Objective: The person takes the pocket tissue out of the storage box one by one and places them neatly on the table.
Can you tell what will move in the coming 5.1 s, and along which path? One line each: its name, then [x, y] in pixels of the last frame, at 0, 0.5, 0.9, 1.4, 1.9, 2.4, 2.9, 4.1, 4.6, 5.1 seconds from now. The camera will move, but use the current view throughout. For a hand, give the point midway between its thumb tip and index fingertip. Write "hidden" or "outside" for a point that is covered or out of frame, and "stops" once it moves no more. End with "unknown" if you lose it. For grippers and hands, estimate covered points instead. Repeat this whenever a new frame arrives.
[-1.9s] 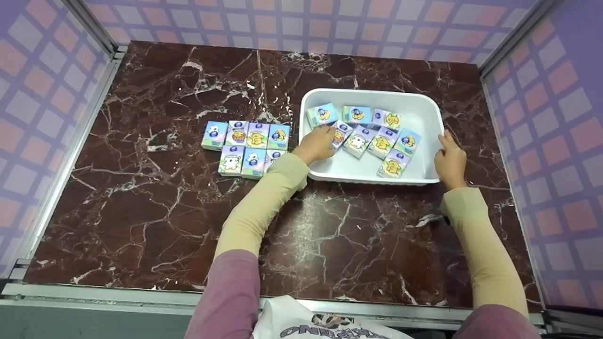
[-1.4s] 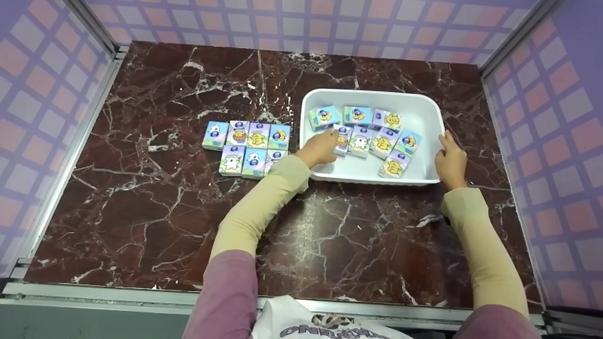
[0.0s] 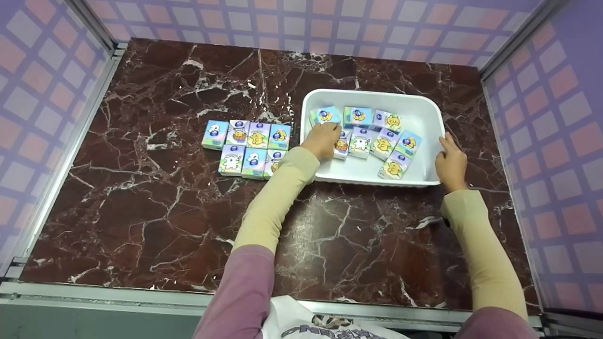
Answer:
purple tissue pack with orange basket cartoon: [341, 144] [337, 145] [333, 141] [317, 134] [293, 137] [262, 143] [230, 143] [210, 157] stops
left hand: [331, 136] [327, 140] [323, 137] [309, 132] [287, 134] [256, 139] [220, 139] [200, 152] [202, 153] [205, 151]

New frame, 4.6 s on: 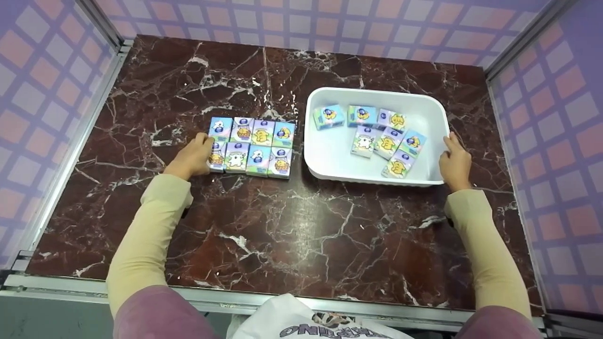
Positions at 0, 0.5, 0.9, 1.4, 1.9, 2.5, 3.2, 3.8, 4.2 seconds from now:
left hand: [207, 150] [209, 148] [215, 149] [244, 136] [285, 133] [334, 134] [345, 133] [327, 128] [320, 123]

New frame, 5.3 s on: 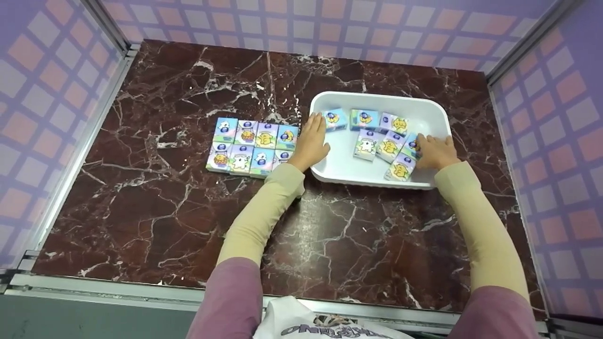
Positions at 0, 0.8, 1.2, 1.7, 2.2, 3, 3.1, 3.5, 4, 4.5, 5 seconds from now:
purple tissue pack with yellow cartoon: [400, 169] [376, 167] [359, 167] [331, 165] stops
blue tissue pack with orange cartoon: [413, 147] [395, 152] [382, 157] [362, 166] stops
purple tissue pack with yellow cartoon: [394, 123] [394, 123] [394, 123] [394, 123] [387, 125] [386, 126] [386, 127] [385, 136] [382, 148] stops
purple tissue pack with yellow cartoon: [390, 146] [372, 145] [362, 144] [355, 148] stops
purple tissue pack with white cartoon: [367, 145] [348, 142] [338, 137] stops
right hand: [414, 147] [395, 154] [385, 158] [370, 164] [382, 129] [384, 131] [384, 133] [382, 145] [378, 158] [397, 142] [431, 143]

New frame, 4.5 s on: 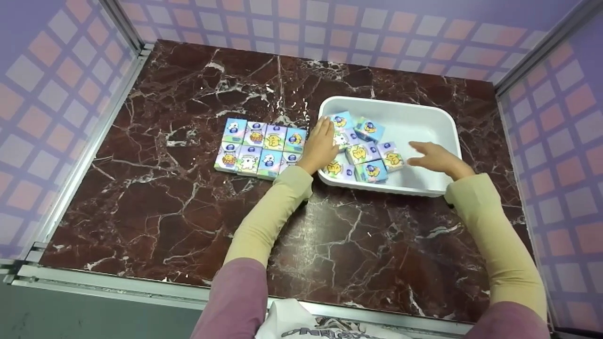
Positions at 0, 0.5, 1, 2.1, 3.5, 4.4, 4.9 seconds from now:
purple tissue pack with yellow cartoon: [338, 170] [338, 170] [338, 170] [339, 170] [349, 174] stops
blue tissue pack with orange cartoon: [371, 171] [371, 171] [371, 171] [371, 171] [380, 175] [384, 178] [384, 178]
right hand: [405, 149] [438, 150] [443, 152] stops

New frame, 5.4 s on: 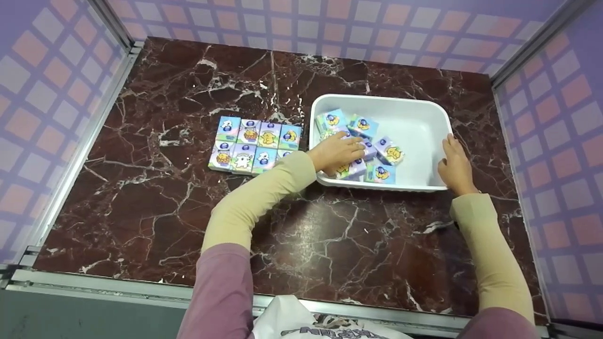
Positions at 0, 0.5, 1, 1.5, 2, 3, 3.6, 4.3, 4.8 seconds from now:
purple tissue pack with yellow cartoon: [349, 169] [345, 165] [335, 144] [304, 138] [287, 171] [281, 190] [282, 186] [284, 180] [283, 179]
left hand: [346, 158] [341, 158] [327, 138] [300, 134] [281, 167] [277, 185] [278, 180] [284, 173] [311, 154]

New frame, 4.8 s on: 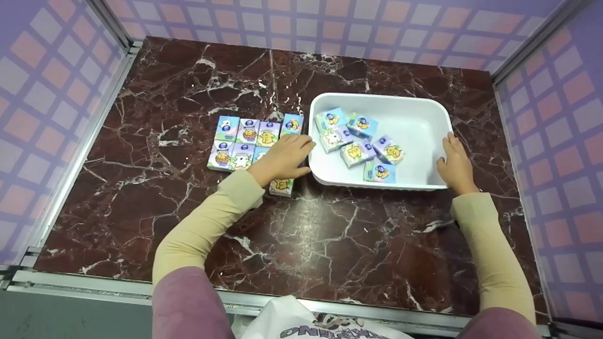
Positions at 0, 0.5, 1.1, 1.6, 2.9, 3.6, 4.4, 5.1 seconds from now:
blue tissue pack with orange cartoon: [380, 173] [380, 173] [380, 173] [381, 175] [380, 175] [371, 169] [362, 155] [330, 151]
left hand: [310, 153] [351, 147] [371, 162] [388, 171] [380, 169] [366, 161] [358, 154] [327, 152]

